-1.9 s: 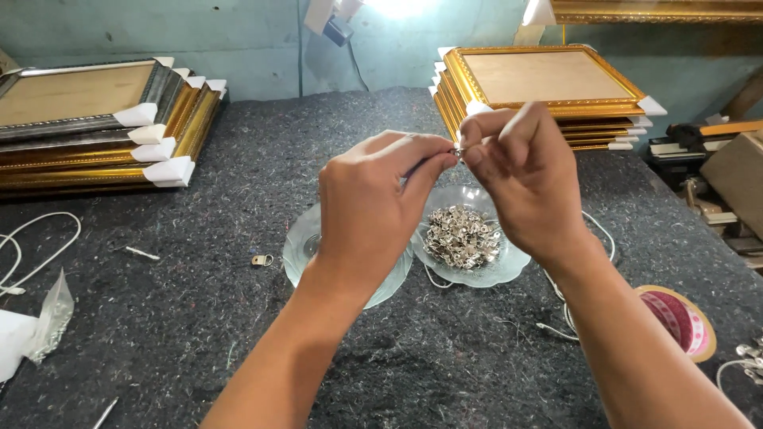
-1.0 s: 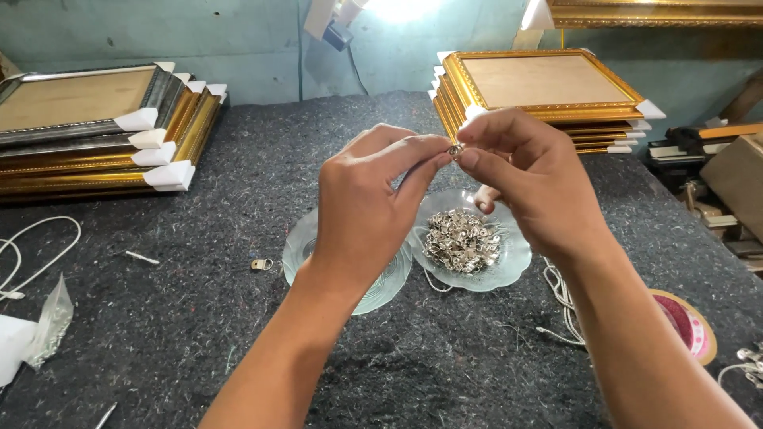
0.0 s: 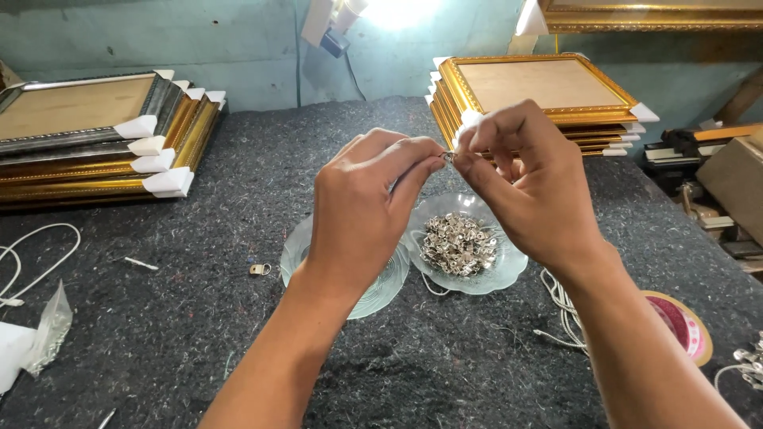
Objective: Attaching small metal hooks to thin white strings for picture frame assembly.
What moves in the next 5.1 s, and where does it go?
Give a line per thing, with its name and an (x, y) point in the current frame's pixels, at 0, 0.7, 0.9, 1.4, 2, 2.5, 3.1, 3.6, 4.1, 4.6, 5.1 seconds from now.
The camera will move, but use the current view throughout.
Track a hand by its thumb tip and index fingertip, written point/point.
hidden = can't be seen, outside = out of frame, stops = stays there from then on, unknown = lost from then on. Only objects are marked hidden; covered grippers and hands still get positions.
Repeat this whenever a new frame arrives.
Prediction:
small metal hanger clip: (448, 156) (451, 151) (448, 152) (452, 150) (466, 148) (460, 151) (460, 158) (463, 157) (464, 159) (464, 163) (468, 172)
left hand: (440, 161)/(442, 152) (441, 159)/(445, 153) (439, 159)/(443, 157) (440, 156)/(445, 147) (460, 161)/(461, 152) (447, 160)/(450, 150) (450, 165)/(454, 156) (450, 165)/(453, 156) (453, 165)/(458, 158) (455, 165)/(456, 158) (455, 181)/(463, 178)
right hand: (457, 155)/(483, 151) (460, 152)/(517, 155) (456, 152)/(514, 151) (464, 149)/(523, 158) (476, 148)/(523, 168) (478, 148)/(521, 167) (476, 156)/(472, 146) (475, 162)/(483, 163) (475, 160)/(482, 166) (486, 171)/(484, 169) (489, 178)/(486, 176)

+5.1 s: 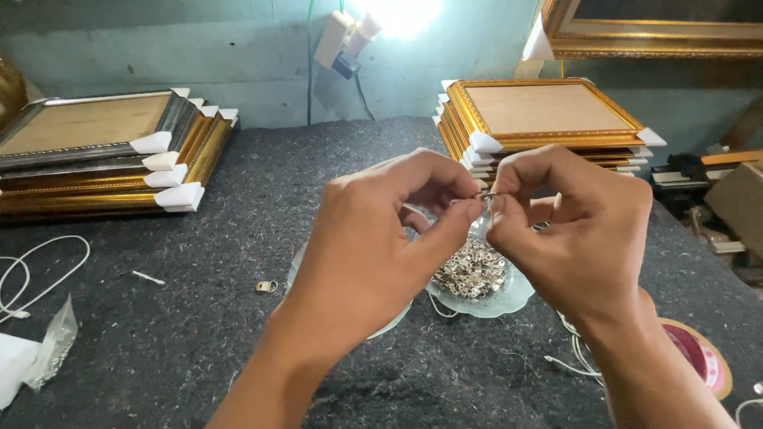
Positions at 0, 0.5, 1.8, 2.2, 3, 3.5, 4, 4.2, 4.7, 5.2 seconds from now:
small metal hanger clip: (483, 195) (483, 200) (496, 197) (481, 187) (480, 203) (493, 202) (490, 226) (484, 210) (480, 205) (475, 199)
left hand: (471, 205)/(478, 202) (473, 206)/(473, 198) (478, 194)/(477, 197) (466, 180)/(464, 181) (475, 189)/(467, 189) (485, 195)/(474, 190) (487, 219)/(479, 218) (475, 208)/(469, 204) (476, 194)/(464, 193) (467, 187)/(456, 183)
right hand: (503, 201)/(500, 199) (500, 210)/(496, 204) (506, 197)/(515, 186) (495, 186)/(489, 192) (497, 206)/(501, 217) (498, 209)/(532, 197) (496, 241)/(568, 206) (501, 223)/(556, 186) (498, 198)/(557, 171) (484, 210)/(538, 167)

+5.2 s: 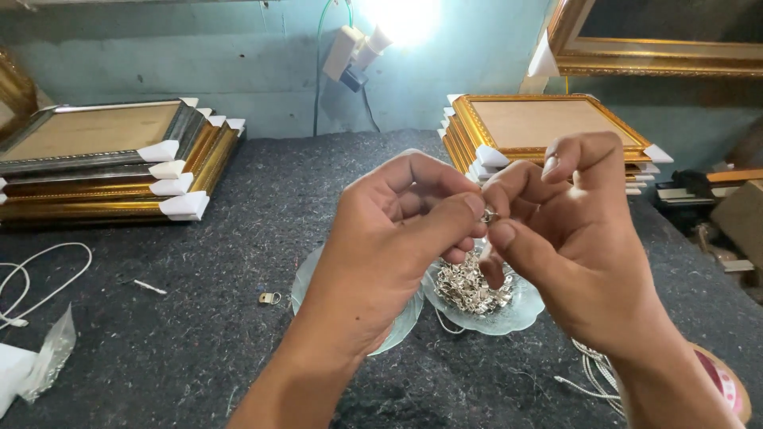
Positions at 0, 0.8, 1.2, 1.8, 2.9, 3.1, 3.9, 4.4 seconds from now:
small metal hanger clip: (489, 217) (440, 186) (451, 182) (458, 189) (456, 203) (461, 191) (475, 197) (484, 205)
small metal wire ring: hidden (480, 183) (472, 189) (474, 191) (461, 202) (464, 192) hidden hidden
left hand: (481, 204)/(469, 200) (438, 176)/(432, 177) (437, 179)/(448, 174) (446, 186)/(440, 185) (450, 188)/(444, 187) (453, 194)/(447, 181) (463, 191)/(468, 189) (474, 201)/(455, 186)
right hand: (497, 227)/(554, 185) (482, 196)/(476, 172) (479, 192)/(482, 182) (482, 191)/(485, 175) (459, 210)/(465, 204) (470, 197)/(475, 186) (469, 213)/(483, 176) (478, 211)/(510, 162)

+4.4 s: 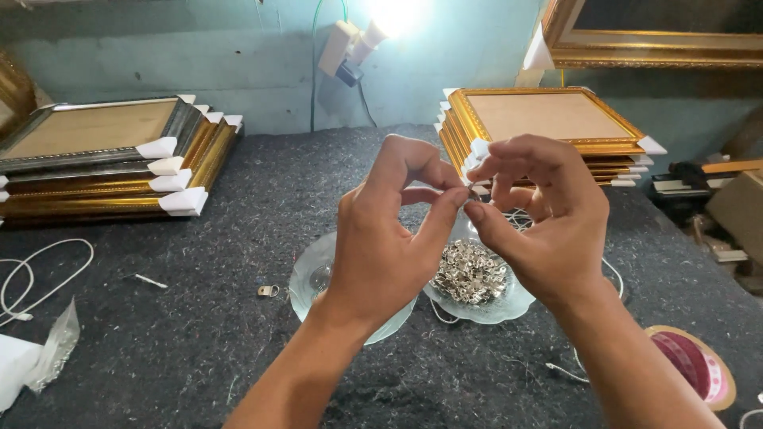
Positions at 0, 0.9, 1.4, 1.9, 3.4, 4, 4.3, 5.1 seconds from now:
small metal hanger clip: (471, 194) (477, 190) (470, 185) (460, 185) (459, 181) (459, 184) (458, 187) (473, 182)
left hand: (461, 190)/(442, 175) (473, 195)/(467, 190) (456, 183)/(463, 183) (454, 187)/(458, 189) (451, 180)/(454, 187) (449, 189)/(454, 185) (446, 186)/(452, 182) (459, 189)/(473, 180)
right hand: (467, 201)/(497, 152) (481, 193)/(539, 155) (477, 188)/(476, 190) (466, 193)/(472, 183) (468, 191)/(468, 181) (469, 189)/(477, 186) (463, 195)/(472, 189) (479, 186)/(483, 185)

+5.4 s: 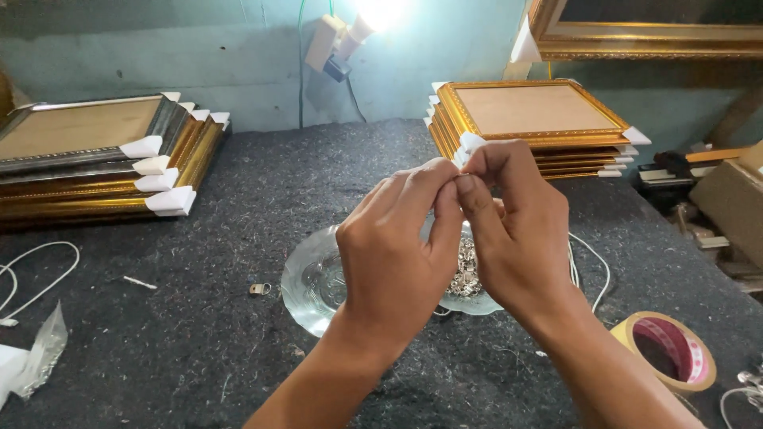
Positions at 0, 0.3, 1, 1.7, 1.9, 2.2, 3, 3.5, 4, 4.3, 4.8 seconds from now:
small metal hanger clip: (460, 174) (446, 173) (438, 179) (363, 218) (363, 245) (357, 276) hidden hidden hidden hidden hidden
small metal hanger clip: hidden hidden hidden hidden hidden hidden hidden hidden (461, 215) (453, 219) (444, 215)
left hand: (445, 182)/(453, 169) (436, 179)/(443, 185) (427, 183)/(432, 187) (355, 209)/(358, 220) (357, 235)/(358, 244) (344, 199)/(352, 209) (400, 233)/(403, 231) (407, 235)/(410, 234) (427, 228)/(434, 220) (445, 219)/(459, 195) (436, 206)/(444, 208)
right hand: (464, 177)/(470, 177) (451, 177)/(450, 176) (440, 189)/(439, 186) (449, 190)/(444, 191) (446, 198)/(445, 198) (441, 207)/(442, 203) (455, 254)/(448, 256) (456, 259)/(464, 261) (466, 223)/(461, 211) (455, 227)/(446, 185) (485, 222)/(477, 208)

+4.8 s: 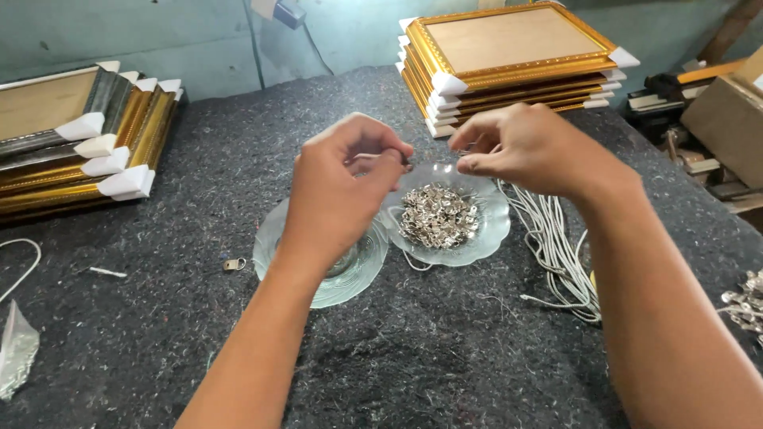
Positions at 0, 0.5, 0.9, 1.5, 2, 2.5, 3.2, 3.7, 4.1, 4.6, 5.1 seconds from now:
small metal hanger clip: (407, 166) (398, 154) (407, 154) (406, 160) (388, 133) (385, 128) (391, 137) (389, 136) (406, 118) (406, 120) (417, 120)
small metal wire ring: hidden hidden hidden hidden (438, 169) (429, 117) (406, 135) (398, 135) (414, 120) hidden hidden
left hand: (397, 157)/(405, 157) (397, 155)/(414, 150) (403, 159)/(402, 159) (395, 160)/(404, 147) (377, 139)/(358, 129) (369, 134)/(359, 105) (381, 136)/(375, 105) (374, 124)/(367, 97) (406, 132)/(399, 111) (399, 130)/(405, 126) (404, 130)/(410, 132)
right hand: (456, 169)/(449, 154) (442, 201)/(448, 204) (465, 212)/(469, 215) (462, 222)/(462, 218) (443, 172)/(458, 175) (434, 125)/(428, 112) (403, 138)/(399, 117) (405, 138)/(409, 132) (418, 120)/(425, 117) (400, 143)/(401, 87) (403, 140)/(425, 124)

